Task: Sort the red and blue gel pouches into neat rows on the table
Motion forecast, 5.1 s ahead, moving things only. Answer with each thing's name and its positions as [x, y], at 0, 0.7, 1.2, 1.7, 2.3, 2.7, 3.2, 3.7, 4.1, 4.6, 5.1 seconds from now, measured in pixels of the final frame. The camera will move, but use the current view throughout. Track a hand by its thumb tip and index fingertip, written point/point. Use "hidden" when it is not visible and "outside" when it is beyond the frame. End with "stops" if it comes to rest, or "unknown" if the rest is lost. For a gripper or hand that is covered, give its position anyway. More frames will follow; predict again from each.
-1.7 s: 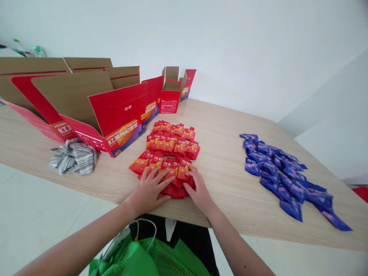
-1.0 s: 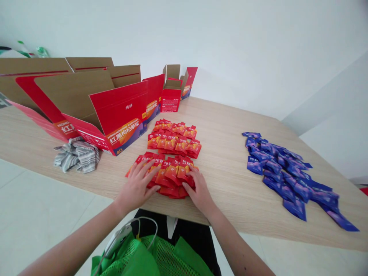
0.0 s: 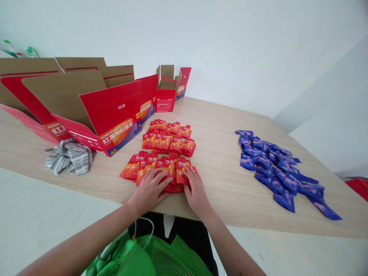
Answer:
blue gel pouch: hidden hidden [244, 161] [228, 150] [224, 176] [220, 183] stops
blue gel pouch: hidden hidden hidden hidden hidden [246, 176] [236, 190] stops
blue gel pouch: hidden hidden hidden hidden hidden hidden [283, 189] [274, 188] [263, 197] [250, 193] [250, 193]
blue gel pouch: hidden hidden hidden hidden hidden hidden hidden [268, 177] [268, 177] [268, 177] [276, 186]
left hand: [167, 192]/[172, 179] [157, 198]/[168, 189] [212, 205]/[230, 200] [238, 168]/[236, 158] [229, 191]/[226, 178] [229, 209]/[227, 192] [226, 211]/[227, 194] [227, 210]/[234, 196] [229, 214]/[232, 198] [229, 213]/[239, 197] [229, 213]/[238, 197]
right hand: [186, 185]/[181, 173] [222, 186]/[226, 175] [258, 168]/[263, 164] [246, 169]/[249, 162] [248, 167]/[253, 159] [241, 192]/[239, 184] [243, 216]/[236, 207] [268, 194]/[267, 187] [263, 212]/[257, 202] [263, 185]/[259, 179] [270, 195]/[258, 188]

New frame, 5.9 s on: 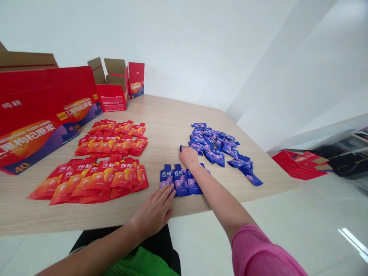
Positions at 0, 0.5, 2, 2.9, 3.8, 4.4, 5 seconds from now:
blue gel pouch: [183, 150] [172, 151] [164, 154] stops
blue gel pouch: hidden hidden [189, 149] [176, 154] stops
blue gel pouch: hidden hidden hidden hidden [207, 148] [185, 153] [186, 154]
right hand: [181, 151]/[183, 151] [171, 153]/[173, 149] [190, 151]/[188, 150] [203, 156]/[202, 153] [205, 151]/[206, 153] [190, 159]/[186, 159] [211, 161]/[206, 156]

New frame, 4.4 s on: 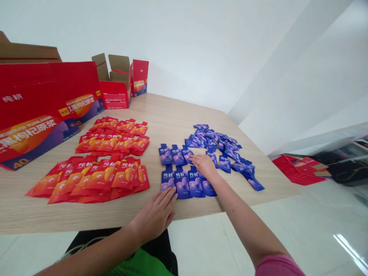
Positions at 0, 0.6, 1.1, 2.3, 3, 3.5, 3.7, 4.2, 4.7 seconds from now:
blue gel pouch: [212, 158] [212, 159] [199, 156] stops
blue gel pouch: [224, 164] [224, 164] [224, 164] [220, 181] stops
blue gel pouch: hidden hidden hidden [239, 167] [232, 161] [207, 156] stops
blue gel pouch: hidden hidden hidden [256, 184] [256, 184] [256, 184] [256, 184] [251, 178] [231, 179]
right hand: [192, 161]/[188, 160] [213, 164]/[208, 159] [202, 165]/[196, 160] [224, 191]/[220, 189] [233, 165]/[228, 159] [212, 162]/[207, 160] [221, 162]/[218, 160] [249, 183]/[254, 183] [230, 184]/[238, 180]

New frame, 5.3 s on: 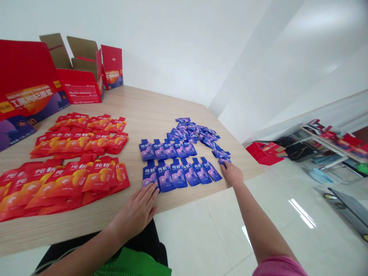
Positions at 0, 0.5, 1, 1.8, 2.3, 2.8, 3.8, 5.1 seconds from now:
blue gel pouch: [224, 161] [217, 154] [198, 149] hidden hidden hidden hidden hidden
blue gel pouch: hidden hidden hidden hidden [163, 126] [164, 128] [149, 131] [148, 152]
right hand: [222, 165]/[223, 163] [224, 160]/[223, 157] [204, 157]/[199, 153] [185, 137]/[185, 132] [161, 128]/[164, 122] [167, 136]/[170, 138] [152, 136]/[151, 135] [162, 129]/[163, 131]

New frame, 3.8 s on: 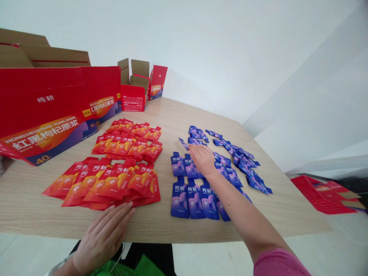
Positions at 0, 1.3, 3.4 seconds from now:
blue gel pouch: [185, 144] [178, 164] [178, 164]
blue gel pouch: [195, 142] [195, 141] [190, 164]
right hand: [189, 151]/[186, 150] [195, 143]/[195, 145] [211, 161]/[203, 156]

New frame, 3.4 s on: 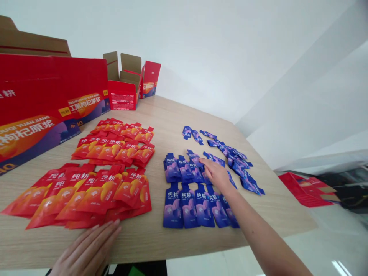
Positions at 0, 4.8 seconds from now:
blue gel pouch: [195, 159] [196, 169]
right hand: [205, 165]/[197, 159] [235, 161]/[239, 165]

